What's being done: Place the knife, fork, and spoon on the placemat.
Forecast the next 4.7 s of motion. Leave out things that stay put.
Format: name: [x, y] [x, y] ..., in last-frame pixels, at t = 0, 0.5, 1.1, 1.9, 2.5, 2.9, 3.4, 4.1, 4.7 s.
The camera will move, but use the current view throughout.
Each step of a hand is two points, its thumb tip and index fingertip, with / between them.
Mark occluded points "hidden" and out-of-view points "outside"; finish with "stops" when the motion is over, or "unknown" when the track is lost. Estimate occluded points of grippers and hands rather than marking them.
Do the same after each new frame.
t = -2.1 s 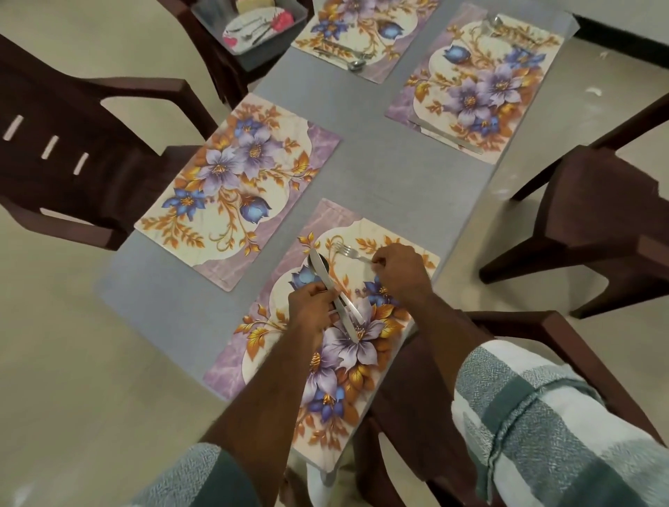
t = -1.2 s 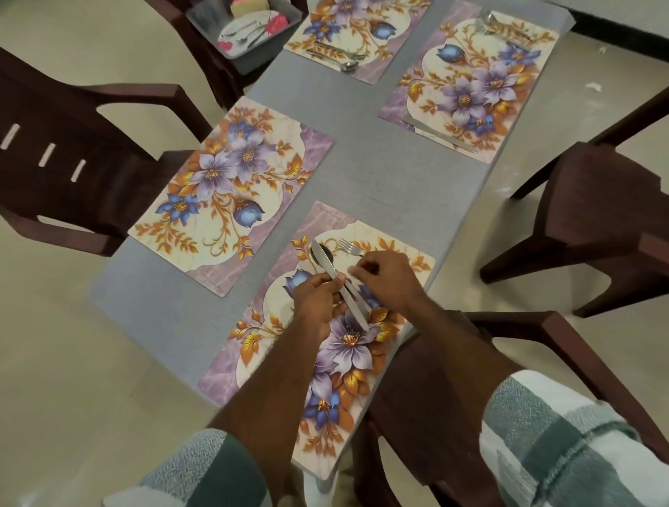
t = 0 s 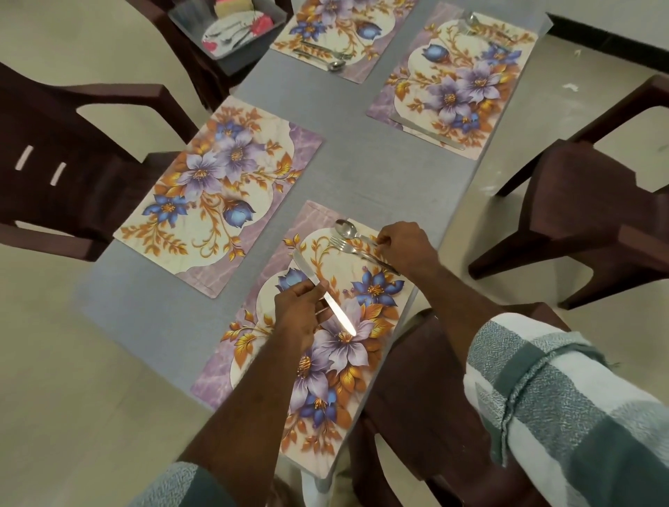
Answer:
steel table knife: [325, 294] [322, 295] [289, 336] [244, 462] [246, 467] [243, 467] [248, 466] [241, 479] [241, 477]
left hand: [325, 285]/[326, 286] [318, 286]/[322, 288] [287, 326]/[283, 324] [249, 433]/[251, 430] [242, 438]/[244, 430] [238, 442]/[237, 436] [237, 452]/[237, 448] [229, 457]/[233, 451] [226, 458]/[230, 450]
right hand: [380, 244]/[381, 242] [373, 242]/[373, 234] [319, 346]/[315, 330] [292, 428]/[289, 429] [285, 429]/[284, 427] [282, 438]/[283, 429] [285, 436]/[294, 416] [284, 438]/[288, 427] [282, 439]/[290, 432]

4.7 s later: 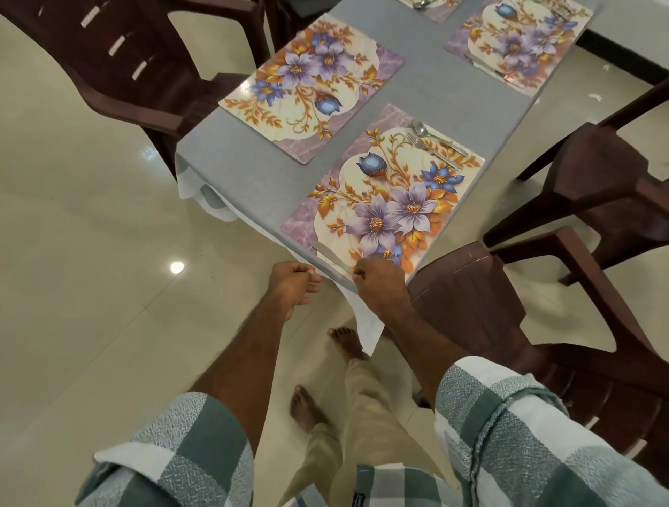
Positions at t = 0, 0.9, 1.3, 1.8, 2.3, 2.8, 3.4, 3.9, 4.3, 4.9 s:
steel table knife: [342, 264] [364, 297] [378, 317] hidden hidden hidden hidden hidden hidden hidden
left hand: [312, 275]/[315, 271] [383, 283]/[362, 244] [636, 378]/[623, 305] outside outside outside outside outside outside outside
right hand: [356, 272]/[360, 272] [413, 280]/[420, 253] outside outside outside outside outside outside outside outside

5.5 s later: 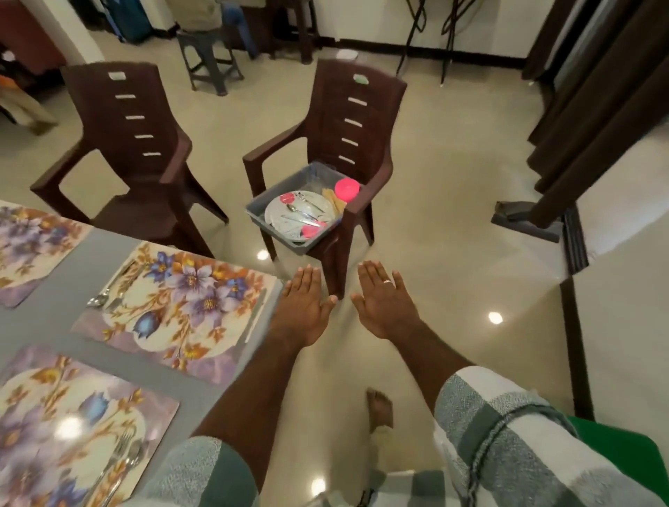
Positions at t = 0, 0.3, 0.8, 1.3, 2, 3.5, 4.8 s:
second steel table knife: [296, 221] [296, 221] [296, 221] [296, 221] [297, 225] [301, 212] [315, 182]
second steel spoon: [303, 214] [303, 214] [303, 214] [303, 214] [303, 214] [296, 215] [311, 187]
second steel fork: [313, 205] [313, 205] [313, 205] [313, 205] [313, 205] [313, 205] [318, 185]
left hand: [334, 292]/[315, 265] [315, 223]/[298, 207] [287, 187]/[276, 183] [289, 212]/[289, 215] [294, 218]/[296, 217] [295, 211]/[300, 209] [314, 178]/[316, 179]
right hand: [354, 290]/[362, 262] [328, 218]/[331, 199] [299, 194]/[299, 183] [310, 215]/[309, 216] [306, 225]/[308, 224] [296, 207]/[296, 209] [319, 179]/[317, 176]

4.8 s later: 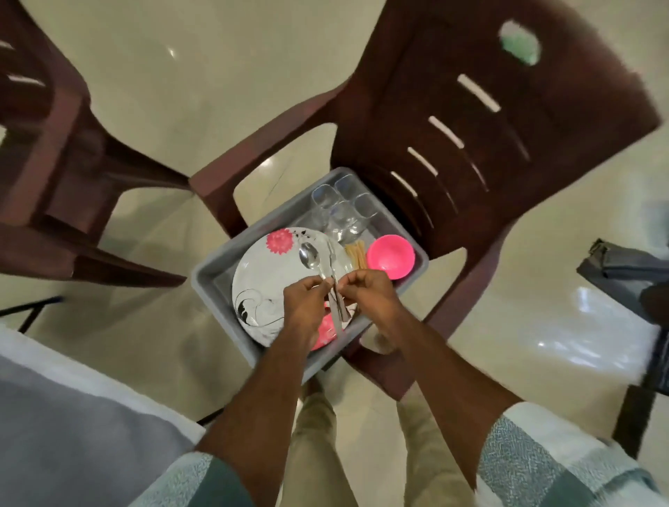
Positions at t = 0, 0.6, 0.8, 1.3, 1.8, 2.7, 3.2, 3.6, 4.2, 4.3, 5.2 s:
second steel table knife: [331, 290] outside outside outside outside outside outside outside outside outside outside
second steel spoon: [323, 278] [656, 260] outside outside outside outside outside outside outside outside outside
second steel fork: [338, 282] outside outside outside outside outside outside outside outside outside outside
left hand: [331, 282]/[334, 283] outside outside outside outside outside outside outside outside outside outside
right hand: [340, 291]/[338, 290] outside outside outside outside outside outside outside outside outside outside

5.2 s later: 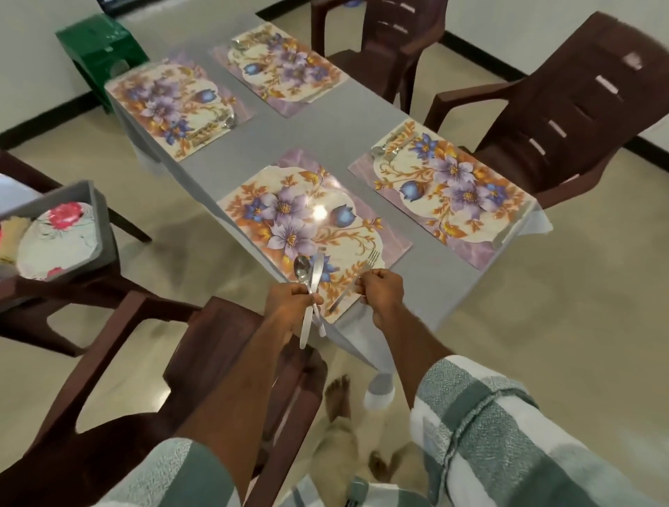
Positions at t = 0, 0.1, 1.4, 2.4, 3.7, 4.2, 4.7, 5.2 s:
second steel table knife: [311, 299] [309, 293] [308, 281] [311, 272] [302, 253] [306, 211] [278, 190] [268, 192]
second steel spoon: [310, 294] [308, 285] [307, 270] [356, 275] [341, 277] stops
second steel fork: [354, 281] [350, 273] [339, 267] [332, 266] stops
left hand: [319, 301]/[320, 302] [317, 294]/[316, 293] [314, 276]/[315, 277] [317, 268]/[317, 273] [302, 246]/[307, 253] [268, 234]/[262, 230] [254, 217]/[246, 209] [248, 213]/[240, 205]
right hand: [365, 279]/[359, 280] [360, 274]/[354, 275] [337, 260]/[345, 265] [359, 278]/[360, 279] [332, 230]/[327, 235] [323, 196]/[319, 198] [295, 183]/[289, 182] [281, 176]/[285, 183]

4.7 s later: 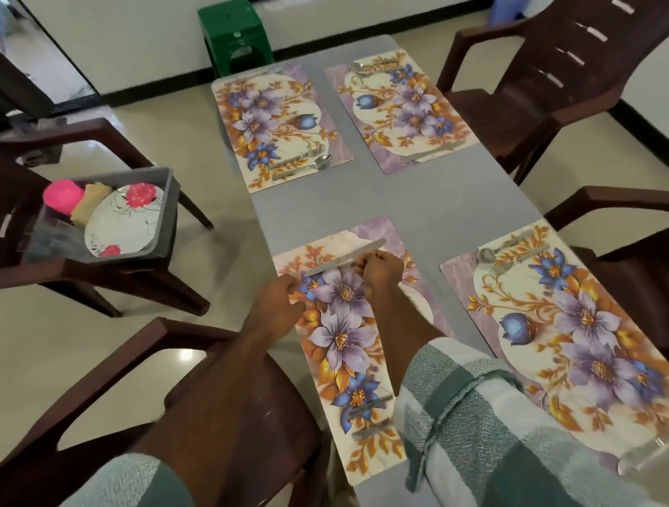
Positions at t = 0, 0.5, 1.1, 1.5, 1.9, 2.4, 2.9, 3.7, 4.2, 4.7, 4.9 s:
second steel table knife: [345, 258] [333, 253] [329, 253] [326, 246] [326, 244] [331, 238] [331, 238] hidden hidden hidden hidden
left hand: [304, 302]/[299, 286] [299, 293]/[295, 277] [302, 289]/[297, 273] [299, 289]/[292, 274] [299, 291]/[291, 275] [261, 312]/[231, 275] outside outside outside outside outside
right hand: [368, 261]/[361, 259] [354, 246]/[356, 254] [346, 243]/[346, 239] [344, 238]/[343, 235] [344, 240]/[343, 232] [289, 289]/[297, 258] outside outside outside outside outside

